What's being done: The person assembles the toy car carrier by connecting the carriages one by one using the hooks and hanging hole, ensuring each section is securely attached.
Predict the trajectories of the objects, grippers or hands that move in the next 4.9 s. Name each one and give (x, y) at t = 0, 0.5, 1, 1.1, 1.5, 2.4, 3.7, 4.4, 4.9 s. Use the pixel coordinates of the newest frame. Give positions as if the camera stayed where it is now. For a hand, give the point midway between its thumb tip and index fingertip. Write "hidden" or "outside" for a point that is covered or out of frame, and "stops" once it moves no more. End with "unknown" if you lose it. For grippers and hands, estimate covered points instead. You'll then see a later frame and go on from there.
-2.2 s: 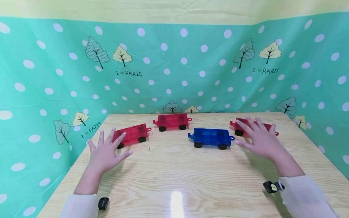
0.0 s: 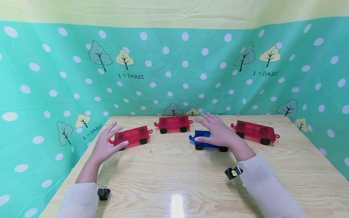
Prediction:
red toy carriage: (174, 124) (174, 124) (174, 124) (174, 124) (174, 124) (174, 124) (174, 127) (175, 130) (172, 132)
left hand: (121, 135) (124, 134) (125, 131) (125, 131) (125, 131) (130, 130) (132, 137) stops
right hand: (193, 129) (187, 130) (179, 128) (177, 128) (174, 127) (170, 123) (170, 127) stops

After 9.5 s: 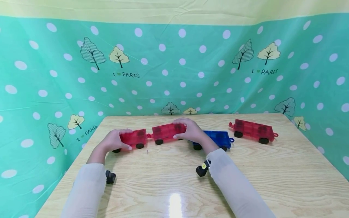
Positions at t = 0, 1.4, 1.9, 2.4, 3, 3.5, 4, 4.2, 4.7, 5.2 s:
red toy carriage: (129, 139) (128, 140) (128, 140) (127, 140) (124, 141) stops
left hand: (129, 140) (129, 141) (128, 141) (128, 141) (125, 142) (123, 141) (130, 137) (132, 137) (141, 135) (150, 134)
right hand: (171, 130) (188, 132) (197, 131) (207, 131) (213, 135) (211, 136) (211, 135) (211, 135) (208, 137) (206, 139)

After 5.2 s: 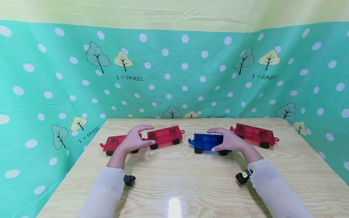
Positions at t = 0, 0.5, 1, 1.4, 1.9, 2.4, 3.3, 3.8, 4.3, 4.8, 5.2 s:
left hand: (152, 136) (159, 134) (165, 134) (166, 132) (169, 134) (169, 136) (170, 139) (170, 140) (170, 141) stops

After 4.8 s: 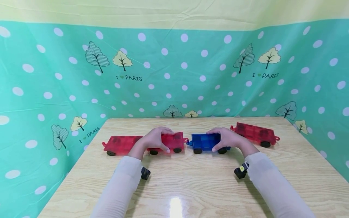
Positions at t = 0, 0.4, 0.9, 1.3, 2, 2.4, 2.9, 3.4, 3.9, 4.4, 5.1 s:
left hand: (171, 143) (171, 143) (170, 145) (169, 145) (165, 145) (164, 143) (165, 141) (169, 142) (178, 143) (187, 144) (200, 143)

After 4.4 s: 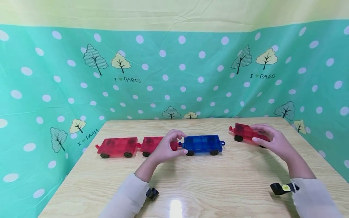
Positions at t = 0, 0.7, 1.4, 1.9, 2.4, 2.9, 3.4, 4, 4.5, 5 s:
red toy carriage: (254, 134) (254, 134) (254, 134) (254, 134) (254, 134) (253, 134) (253, 135) (254, 138) (253, 140) (253, 141)
left hand: (185, 145) (199, 144) (208, 141) (212, 142) (211, 142) (213, 143) stops
right hand: (252, 134) (259, 131) (251, 131) (250, 130) (249, 131) (249, 132) (250, 135) (251, 138) (250, 140) (250, 141)

